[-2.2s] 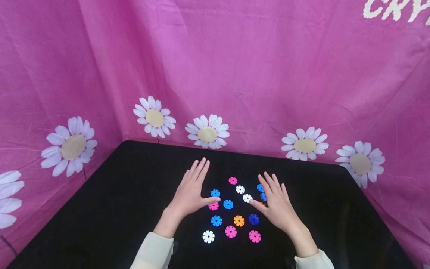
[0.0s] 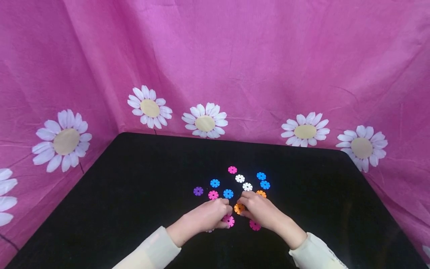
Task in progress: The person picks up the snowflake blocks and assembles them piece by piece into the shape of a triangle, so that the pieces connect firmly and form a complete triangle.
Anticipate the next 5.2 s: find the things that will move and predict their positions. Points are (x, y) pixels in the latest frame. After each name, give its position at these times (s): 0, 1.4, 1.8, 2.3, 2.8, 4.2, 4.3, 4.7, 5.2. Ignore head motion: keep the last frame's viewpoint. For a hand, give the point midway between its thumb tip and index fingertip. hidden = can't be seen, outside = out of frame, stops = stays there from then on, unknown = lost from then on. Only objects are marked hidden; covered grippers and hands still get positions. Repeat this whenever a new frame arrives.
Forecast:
pink snowflake block: (229, 221) (224, 199) (226, 200) (226, 200) (226, 203) (219, 198) stops
orange snowflake block: (239, 208) (240, 203) (238, 201) (236, 202) (232, 204) (228, 200) stops
left hand: (231, 221) (229, 199) (230, 201) (230, 202) (229, 203) (231, 198) stops
right hand: (240, 208) (241, 200) (240, 197) (238, 198) (235, 200) (250, 206) (252, 209) (253, 219) (254, 216)

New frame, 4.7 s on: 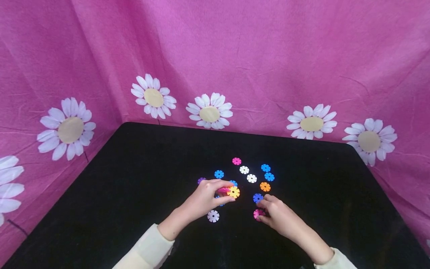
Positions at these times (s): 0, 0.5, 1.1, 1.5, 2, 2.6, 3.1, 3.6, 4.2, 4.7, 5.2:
orange snowflake block: (233, 192) (233, 194) (235, 195) (236, 197) (237, 200) (234, 198) (229, 197) (226, 194) stops
pink snowflake block: (259, 214) (257, 211) (254, 198) (248, 200) (246, 201) (243, 198) (238, 197) stops
left hand: (235, 191) (236, 192) (238, 195) (239, 196) (241, 198) (240, 196) (240, 198) (238, 193) stops
right hand: (257, 211) (258, 209) (256, 196) (250, 198) (247, 200) (244, 198) (241, 199) (255, 190) (258, 194) (258, 198) (259, 200)

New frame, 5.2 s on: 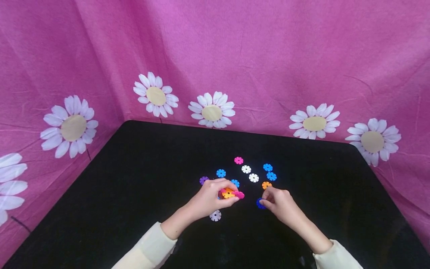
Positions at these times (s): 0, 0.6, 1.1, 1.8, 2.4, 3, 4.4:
orange snowflake block: (228, 194) (229, 195) (231, 196) (229, 195) (229, 194) (229, 194) (213, 188)
pink snowflake block: (239, 195) (240, 195) (242, 197) (240, 197) (240, 195) (238, 196) (224, 187)
dark blue snowflake block: (261, 203) (255, 198) (250, 199) (249, 200) (247, 198) (247, 198) (233, 188)
left hand: (239, 194) (240, 195) (242, 197) (242, 196) (242, 195) (244, 192) (232, 185)
right hand: (261, 199) (257, 194) (253, 195) (252, 196) (251, 195) (250, 194) (218, 216)

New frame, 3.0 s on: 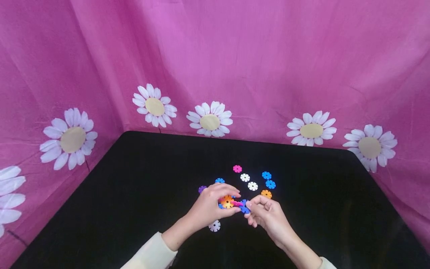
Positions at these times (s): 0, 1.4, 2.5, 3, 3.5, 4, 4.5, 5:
orange snowflake block: (227, 203) (212, 196) (212, 198) (213, 198) (215, 200) stops
pink snowflake block: (236, 204) (222, 195) (222, 196) (222, 197) (225, 199) (226, 199) stops
dark blue snowflake block: (245, 206) (231, 196) (231, 198) (231, 198) (234, 202) stops
white snowflake block: (214, 226) (214, 226) (226, 226) (243, 202) stops
left hand: (242, 200) (230, 193) (231, 195) (232, 194) (234, 197) (235, 198) (235, 197) (233, 194)
right hand: (248, 202) (217, 225) (226, 224) (243, 202) (244, 200) (244, 201) (243, 200) (246, 198)

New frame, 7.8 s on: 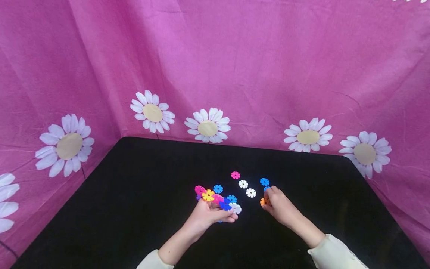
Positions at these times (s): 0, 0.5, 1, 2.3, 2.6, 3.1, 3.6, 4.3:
pink snowflake block: (200, 191) (200, 190) (204, 190) (209, 190) (209, 191) (209, 193) (207, 194) (207, 189)
orange snowflake block: (208, 195) (209, 194) (212, 195) (217, 196) (217, 197) (217, 198) (217, 199) (215, 195)
pink snowflake block: (218, 200) (217, 199) (221, 200) (226, 201) (225, 201) (226, 202) (226, 203) (223, 200)
orange snowflake block: (264, 202) (265, 199) (259, 204) (248, 209) (247, 209) (246, 211) (246, 211) (245, 206)
right hand: (264, 200) (262, 194) (257, 197) (248, 200) (247, 200) (247, 200) (245, 201) (250, 193)

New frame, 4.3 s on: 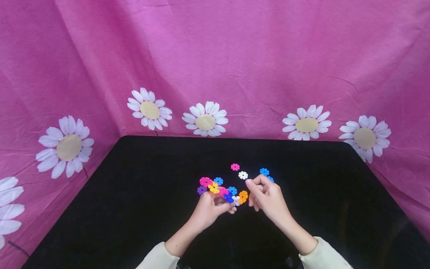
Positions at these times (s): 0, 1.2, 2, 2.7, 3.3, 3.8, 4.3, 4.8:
pink snowflake block: (206, 182) (200, 182) (200, 181) (205, 171) (201, 176) (203, 176) (202, 169) (200, 166)
orange snowflake block: (214, 188) (209, 187) (207, 186) (210, 179) (208, 183) (209, 185) (206, 179) (202, 176)
pink snowflake block: (222, 192) (217, 191) (216, 190) (218, 186) (215, 190) (216, 191) (211, 186) (207, 184)
dark blue snowflake block: (228, 197) (225, 196) (224, 196) (223, 193) (220, 196) (220, 199) (213, 195) (208, 193)
white snowflake block: (236, 200) (232, 199) (231, 198) (229, 196) (226, 198) (227, 200) (219, 199) (214, 197)
orange snowflake block: (243, 197) (239, 195) (237, 194) (235, 196) (232, 197) (233, 200) (225, 198) (220, 196)
white snowflake block: hidden (251, 186) (249, 187) (243, 192) (239, 193) (239, 195) (232, 195) (229, 194)
left hand: (237, 198) (234, 195) (232, 197) (232, 193) (235, 195) (236, 197) (233, 193) (229, 191)
right hand: (248, 184) (252, 183) (251, 184) (246, 189) (242, 190) (240, 192) (235, 193) (248, 171)

